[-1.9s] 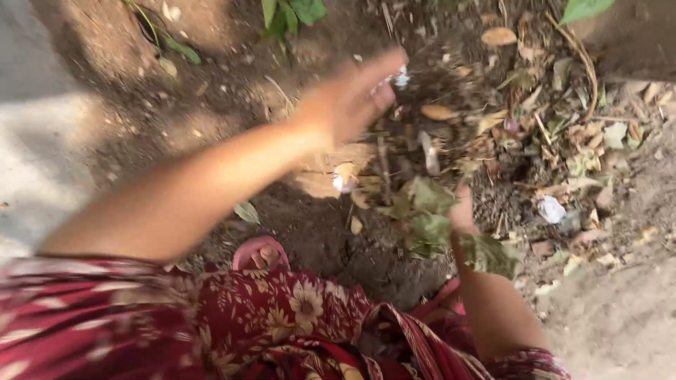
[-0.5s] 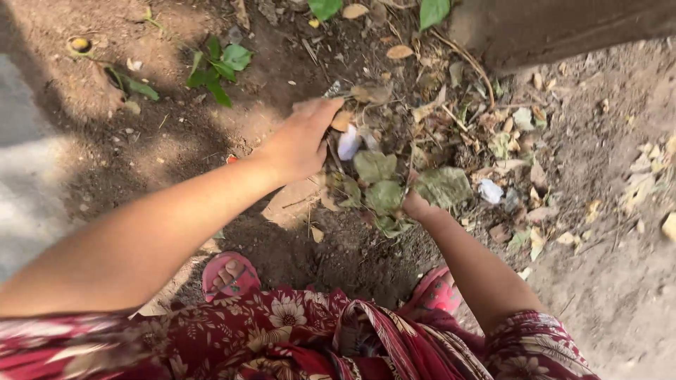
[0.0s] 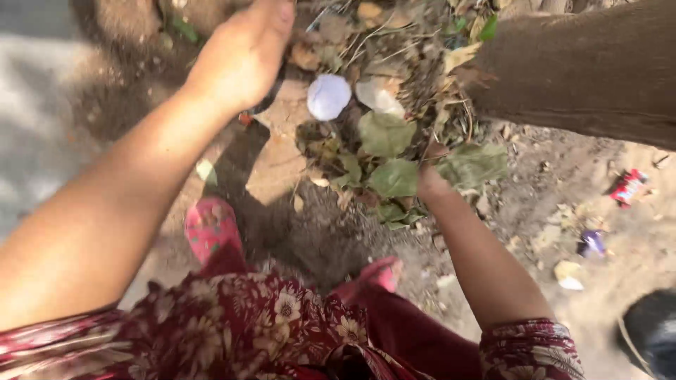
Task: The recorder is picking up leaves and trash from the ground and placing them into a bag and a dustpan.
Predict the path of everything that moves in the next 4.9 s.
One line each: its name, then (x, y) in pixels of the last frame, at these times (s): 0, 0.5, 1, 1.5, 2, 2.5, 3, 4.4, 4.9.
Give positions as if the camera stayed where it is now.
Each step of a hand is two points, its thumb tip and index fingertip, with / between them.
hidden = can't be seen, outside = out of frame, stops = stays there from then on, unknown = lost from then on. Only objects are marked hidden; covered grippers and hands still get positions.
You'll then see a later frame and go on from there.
metal dustpan: (364, 95) (424, 226) outside outside outside outside outside outside outside
black plastic trash bag: (653, 336) (653, 336) (653, 336) (653, 336) (653, 336) (653, 336) (653, 336) outside outside
pile of debris with large green leaves and crumpled paper: (380, 111) (511, 377) outside outside outside outside outside outside outside
right hand: (400, 191)/(399, 169) (484, 320)/(447, 308) outside outside outside outside outside outside outside

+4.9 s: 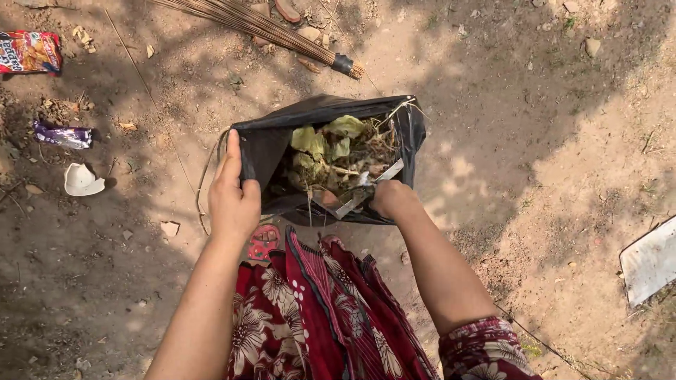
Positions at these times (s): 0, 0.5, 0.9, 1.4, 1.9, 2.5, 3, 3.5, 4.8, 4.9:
metal dustpan: (368, 188) (391, 167) (383, 169) (90, 350) outside outside outside outside outside outside
black plastic trash bag: (325, 160) (332, 146) (339, 142) stops
pile of debris with large green leaves and crumpled paper: (336, 158) (349, 160) (349, 160) (349, 160) hidden hidden hidden hidden hidden hidden
left hand: (248, 183)/(234, 130) (254, 176)/(251, 139) (263, 222)/(252, 188) outside outside outside outside outside outside outside
right hand: (377, 203)/(384, 198) (416, 180)/(417, 181) (417, 240)/(417, 233) outside outside outside outside outside outside outside

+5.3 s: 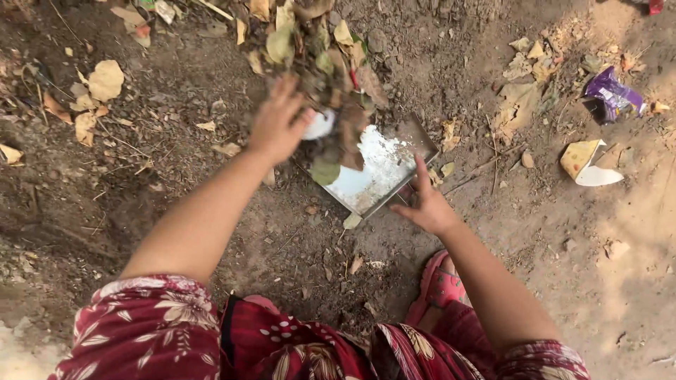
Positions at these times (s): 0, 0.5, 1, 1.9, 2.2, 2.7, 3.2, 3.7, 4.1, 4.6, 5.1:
metal dustpan: (370, 167) (360, 172) (339, 160) (262, 40) (257, 6) hidden hidden hidden outside outside outside
pile of dry leaves and dirt: (322, 90) (332, 105) (318, 97) (258, 41) (236, 10) hidden hidden hidden outside outside outside
left hand: (310, 112)/(300, 93) (164, 92)/(141, 78) (279, 112)/(278, 96) (248, 148)/(222, 116) (238, 183)/(209, 114) unknown
right hand: (395, 210)/(414, 155) (404, 203)/(398, 158) (377, 191)/(373, 144) (340, 124)/(323, 85) (377, 118)/(357, 48) unknown

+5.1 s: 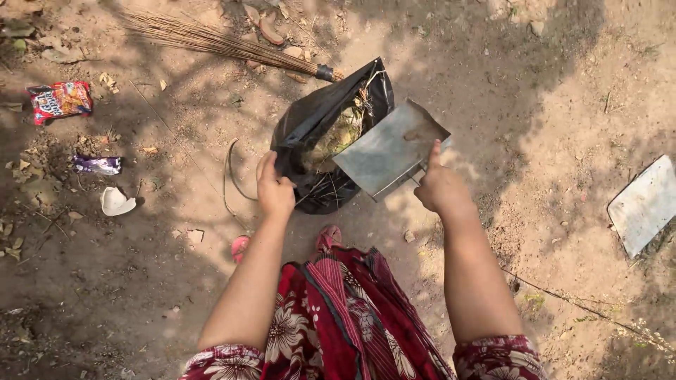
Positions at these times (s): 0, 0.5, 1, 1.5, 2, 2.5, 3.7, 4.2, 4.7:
metal dustpan: (392, 150) (111, 139) outside (28, 189) (119, 200) outside (28, 188) (32, 178) (38, 182)
black plastic trash bag: (330, 139) (322, 152) stops
red snack packet: (60, 100) (60, 100) (60, 100) (60, 100) (60, 100) (60, 100) outside stops
purple candy wrapper: (97, 165) (97, 165) (97, 165) (97, 165) (97, 165) (97, 165) (97, 165) (97, 165) (66, 171)
crushed paper cup: (117, 202) (117, 202) (117, 202) (117, 202) (117, 202) (117, 202) (31, 158) (45, 186) (78, 186)
left hand: (280, 176)/(274, 152) outside/(299, 362) outside outside (30, 164)/(18, 153) (20, 169)/(35, 172) (9, 219)/(8, 227) (26, 212)/(31, 222) (28, 220)/(30, 226)
right hand: (423, 188)/(443, 139) (185, 237)/(239, 168) outside/(7, 260) (50, 239)/(71, 205) (130, 230)/(148, 202) (7, 183)/(27, 150) outside outside (40, 174)/(35, 164)

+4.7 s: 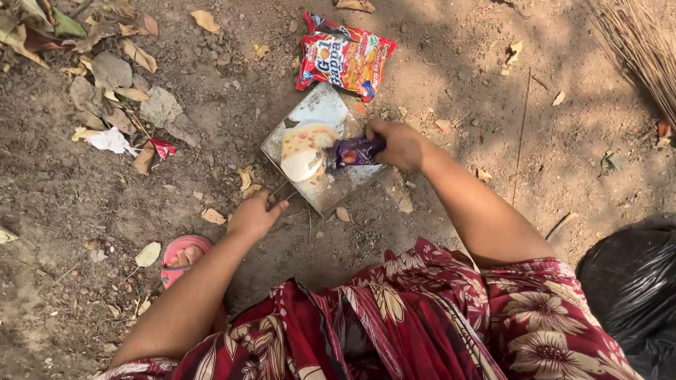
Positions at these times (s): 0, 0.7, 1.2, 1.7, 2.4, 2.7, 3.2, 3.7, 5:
metal dustpan: (322, 151) (361, 142) outside hidden hidden hidden hidden outside outside
black plastic trash bag: (631, 301) (631, 301) (631, 301) (631, 301) (631, 301) (631, 301) (631, 301) outside outside
red snack packet: (344, 59) (378, 98) outside hidden hidden hidden hidden outside outside
purple candy wrapper: (358, 152) (388, 162) outside hidden hidden hidden outside outside outside
crushed paper cup: (306, 153) (339, 138) (524, 170) outside outside outside outside outside outside
left hand: (288, 205)/(270, 207) (325, 194)/(296, 197) outside unknown
right hand: (376, 162)/(371, 140) (411, 116)/(405, 102) unknown

